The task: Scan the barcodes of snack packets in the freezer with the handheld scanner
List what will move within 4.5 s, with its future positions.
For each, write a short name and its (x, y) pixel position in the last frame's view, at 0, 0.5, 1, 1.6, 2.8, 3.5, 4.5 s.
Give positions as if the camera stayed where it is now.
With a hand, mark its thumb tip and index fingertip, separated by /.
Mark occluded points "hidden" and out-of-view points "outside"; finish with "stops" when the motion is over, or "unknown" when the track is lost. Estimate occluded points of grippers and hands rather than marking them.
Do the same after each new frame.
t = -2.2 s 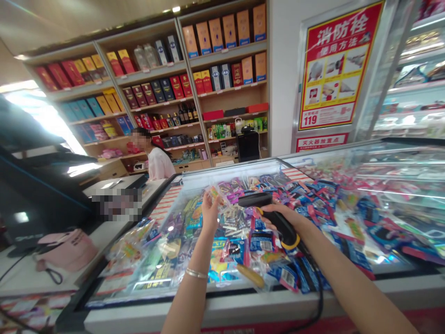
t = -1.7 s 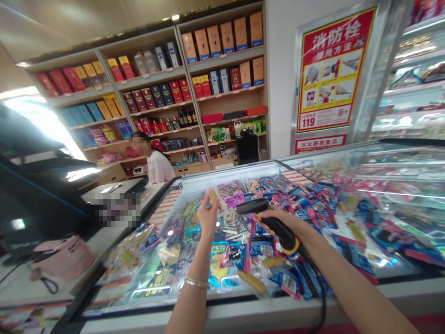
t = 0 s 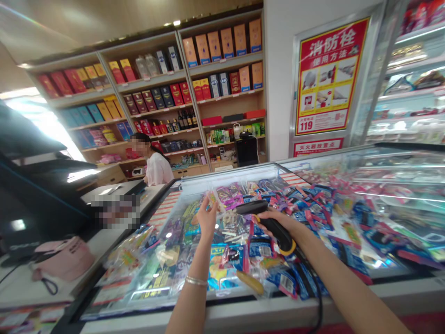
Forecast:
black and yellow barcode scanner: (268, 223) (266, 218) (182, 247) (171, 255) (265, 238) (295, 216) (295, 223)
clear packet with yellow snack: (213, 199) (198, 210) (120, 258) (125, 256) hidden hidden hidden
left hand: (216, 202)/(211, 194) (199, 213)/(194, 203) (124, 255)/(103, 250) (129, 259)/(125, 248) (193, 220)/(187, 207) (255, 224)/(257, 206) (249, 228)/(257, 210)
right hand: (258, 215)/(258, 221) (255, 210)/(259, 220) (177, 237)/(176, 245) (168, 243)/(162, 258) (259, 224)/(254, 236) (289, 206)/(284, 217) (289, 211)/(281, 214)

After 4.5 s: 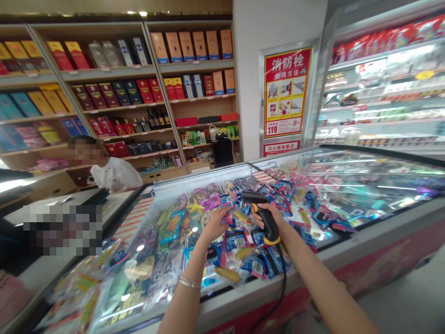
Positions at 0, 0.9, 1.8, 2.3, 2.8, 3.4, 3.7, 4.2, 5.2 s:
black and yellow barcode scanner: (264, 214) (264, 215) (263, 218) (264, 217) (234, 218) (157, 278) (158, 276) (157, 278) (250, 213)
blue and pink snack packet: (227, 219) (221, 202) (224, 203) (223, 203) (151, 217) (75, 287) (85, 282) (81, 283) (79, 290)
left hand: (226, 226)/(233, 207) (221, 212)/(216, 199) (225, 214)/(220, 201) (223, 212)/(219, 199) (157, 222)/(147, 222) (86, 281)/(47, 283) (95, 280)/(71, 276) (93, 282)/(63, 281) (209, 214)/(206, 200)
right hand: (259, 205)/(253, 208) (263, 208)/(253, 211) (261, 210)/(254, 217) (263, 208)/(253, 214) (228, 212)/(221, 221) (146, 268)/(143, 276) (148, 270)/(146, 273) (147, 271)/(144, 275) (241, 206)/(239, 209)

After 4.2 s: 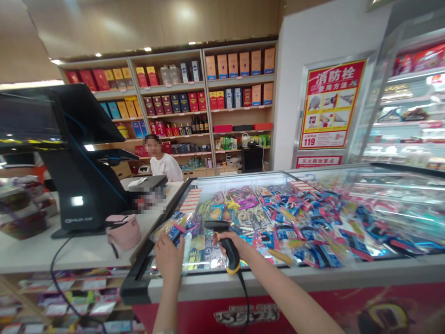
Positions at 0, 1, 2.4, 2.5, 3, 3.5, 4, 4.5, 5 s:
black and yellow barcode scanner: (226, 243) (303, 210) (308, 209) (306, 208) (306, 208) (307, 208) (308, 208) (308, 207) (307, 203)
left hand: (181, 235)/(163, 230) (258, 207)/(256, 195) (259, 196)/(259, 194) (260, 197)/(260, 196) (260, 198)/(260, 196) (259, 198)/(260, 197) (260, 199)/(260, 197) (260, 197)/(261, 197) (265, 196)/(261, 195)
right hand: (220, 236)/(215, 239) (294, 203)/(292, 206) (306, 200)/(294, 206) (305, 201)/(293, 208) (305, 201)/(294, 208) (308, 201)/(296, 206) (308, 201)/(294, 206) (308, 201)/(295, 206) (307, 197)/(296, 203)

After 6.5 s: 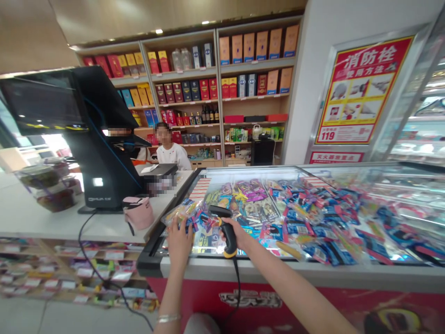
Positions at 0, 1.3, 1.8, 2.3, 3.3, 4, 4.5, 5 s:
black and yellow barcode scanner: (226, 228) (309, 194) (317, 195) (313, 199) stops
blue and pink snack packet: hidden hidden (274, 192) (275, 194) (268, 184) stops
left hand: (190, 225)/(187, 219) (265, 195)/(263, 185) (272, 197)/(271, 184) (274, 200)/(271, 192) (268, 188)/(265, 179) (266, 185)/(262, 174) stops
right hand: (222, 218)/(218, 227) (303, 188)/(299, 191) (314, 188)/(305, 192) (311, 190)/(304, 195) (309, 189)/(302, 196) stops

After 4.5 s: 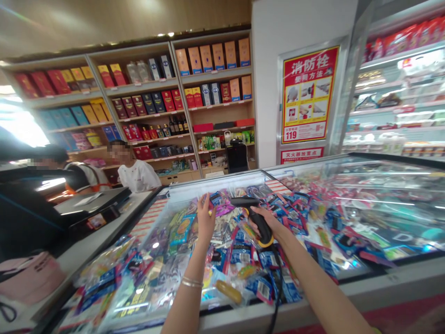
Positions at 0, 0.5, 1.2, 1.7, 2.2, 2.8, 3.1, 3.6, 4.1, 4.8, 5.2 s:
black and yellow barcode scanner: (254, 217) (255, 217) (256, 220) (256, 220) (257, 218) (257, 221) (255, 218) (227, 227) (156, 260) (158, 257) (160, 259)
blue and pink snack packet: (214, 198) (215, 200) (213, 202) (217, 203) (217, 202) (218, 204) (216, 203) (166, 222) (99, 260) (102, 270) hidden
left hand: (215, 206)/(209, 193) (215, 205)/(209, 193) (214, 204)/(209, 193) (218, 206)/(215, 195) (219, 207)/(215, 195) (219, 206)/(215, 194) (217, 205)/(213, 194) (170, 226)/(163, 216) (99, 262)/(90, 260) (108, 264)/(104, 253) (106, 267)/(103, 258)
right hand: (251, 208)/(245, 216) (250, 209)/(245, 218) (251, 207)/(245, 218) (252, 208)/(244, 217) (254, 208)/(246, 217) (253, 209)/(247, 218) (252, 208)/(245, 217) (222, 215)/(217, 227) (153, 244)/(145, 260) (154, 247)/(149, 257) (155, 249)/(154, 255)

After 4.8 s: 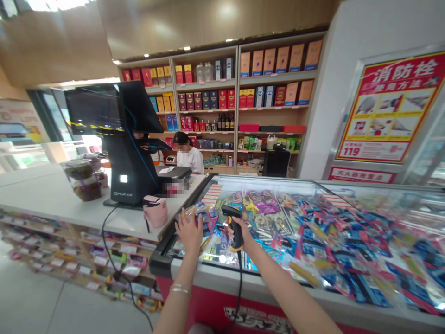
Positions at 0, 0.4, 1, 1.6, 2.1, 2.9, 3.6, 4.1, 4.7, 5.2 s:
black and yellow barcode scanner: (235, 225) (236, 226) (303, 215) (344, 217) (344, 223) (342, 223) (338, 227) (337, 227) (337, 223) (287, 214)
blue and pink snack packet: hidden hidden hidden hidden (300, 222) (283, 203) (292, 207) (292, 208) (295, 206) (224, 194)
left hand: (200, 217)/(194, 209) (197, 219)/(192, 212) (246, 204)/(240, 194) (299, 219)/(299, 207) (298, 228)/(301, 215) (282, 197)/(282, 198) (289, 201)/(295, 206) (289, 202)/(294, 207) (293, 201)/(293, 203) (231, 193)/(224, 192)
right hand: (232, 216)/(227, 223) (232, 218)/(232, 222) (298, 207)/(295, 210) (333, 207)/(335, 212) (330, 212)/(331, 215) (330, 213)/(329, 215) (325, 219)/(324, 221) (325, 219)/(325, 221) (325, 216)/(324, 218) (277, 205)/(280, 211)

